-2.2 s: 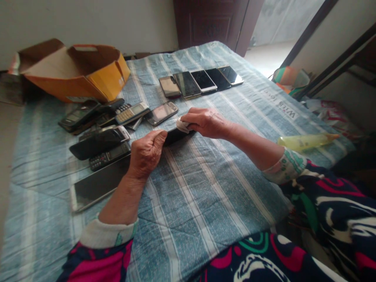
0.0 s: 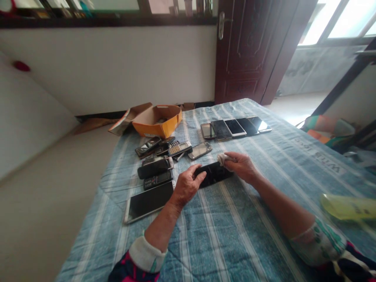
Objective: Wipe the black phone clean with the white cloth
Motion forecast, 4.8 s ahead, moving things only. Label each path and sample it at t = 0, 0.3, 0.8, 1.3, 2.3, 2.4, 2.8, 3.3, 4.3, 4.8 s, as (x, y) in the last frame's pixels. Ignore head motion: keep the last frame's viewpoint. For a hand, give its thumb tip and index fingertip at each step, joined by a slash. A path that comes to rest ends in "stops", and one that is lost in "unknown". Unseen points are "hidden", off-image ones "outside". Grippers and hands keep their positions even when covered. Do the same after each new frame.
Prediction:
black smartphone: (214, 173) (214, 173) (206, 177) (205, 178) (214, 176) (216, 174) (216, 175) (216, 175) (217, 175) (211, 178)
white cloth: (223, 160) (223, 160) (209, 168) (209, 172) (208, 172) (202, 177) (199, 183) (200, 182) (205, 178) (210, 172)
left hand: (205, 173)/(203, 167) (208, 185)/(204, 165) (208, 188)/(203, 165) (207, 188)/(203, 165) (204, 190)/(206, 174) (204, 189)/(206, 171) (204, 189)/(206, 175) (207, 188)/(206, 179) (199, 191)/(205, 172) (202, 192)/(205, 173)
right hand: (223, 162)/(220, 158) (224, 162)/(221, 157) (211, 175)/(205, 169) (216, 179)/(208, 172) (218, 182)/(207, 173) (213, 185)/(201, 177) (213, 192)/(194, 184) (204, 184)/(200, 188) (204, 189)/(195, 183) (218, 177)/(208, 175)

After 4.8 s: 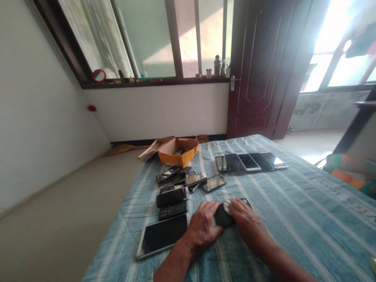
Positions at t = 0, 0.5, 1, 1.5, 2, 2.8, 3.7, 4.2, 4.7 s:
black smartphone: (229, 214) (236, 211) (230, 214) (236, 210) stops
white cloth: (228, 206) (219, 214) (234, 201) (220, 209) (219, 210) (221, 213) (221, 214) (218, 218) (223, 213)
right hand: (236, 214)/(226, 210) (229, 224)/(215, 215) (245, 213)/(231, 203) (230, 217)/(216, 208) (228, 217)/(215, 208) (234, 227)/(218, 218) (235, 226)/(216, 219) (228, 226)/(212, 221) (223, 228)/(208, 221)

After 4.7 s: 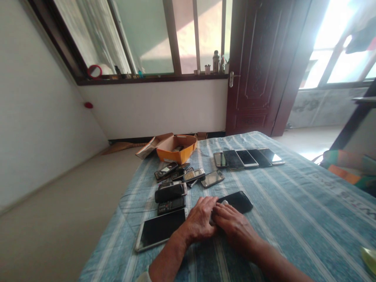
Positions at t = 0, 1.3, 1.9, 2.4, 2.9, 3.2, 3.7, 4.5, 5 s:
white cloth: (220, 208) hidden hidden hidden hidden hidden hidden hidden (236, 189)
left hand: (214, 228)/(220, 200) (215, 226)/(216, 194) (215, 222)/(211, 189) (219, 219)/(211, 188) (221, 217)/(213, 188) (222, 219)/(214, 189) (222, 220)/(215, 190) (222, 220)/(220, 193) (221, 220)/(221, 197)
right hand: (220, 222)/(206, 216) (213, 210)/(207, 209) (214, 201)/(210, 203) (217, 197)/(214, 202) (218, 200)/(215, 203) (221, 199)/(218, 201) (225, 196)/(223, 200) (228, 196)/(226, 199) (239, 193)/(235, 195)

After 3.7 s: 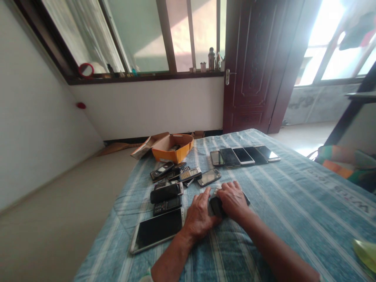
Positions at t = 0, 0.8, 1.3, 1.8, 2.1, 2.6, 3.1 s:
white cloth: hidden hidden (232, 187) (238, 186) (240, 188) (243, 191) (246, 195)
left hand: (218, 219)/(211, 189) (218, 219)/(216, 192) (218, 219)/(217, 195) (218, 220)/(219, 202) (219, 221)/(218, 203) (220, 221)/(219, 206) (220, 221)/(219, 206)
right hand: (221, 194)/(219, 199) (224, 195)/(222, 197) (235, 191)/(232, 193) (241, 190)/(238, 192) (243, 192)/(241, 194) (251, 204)/(248, 207) (249, 202)/(246, 204)

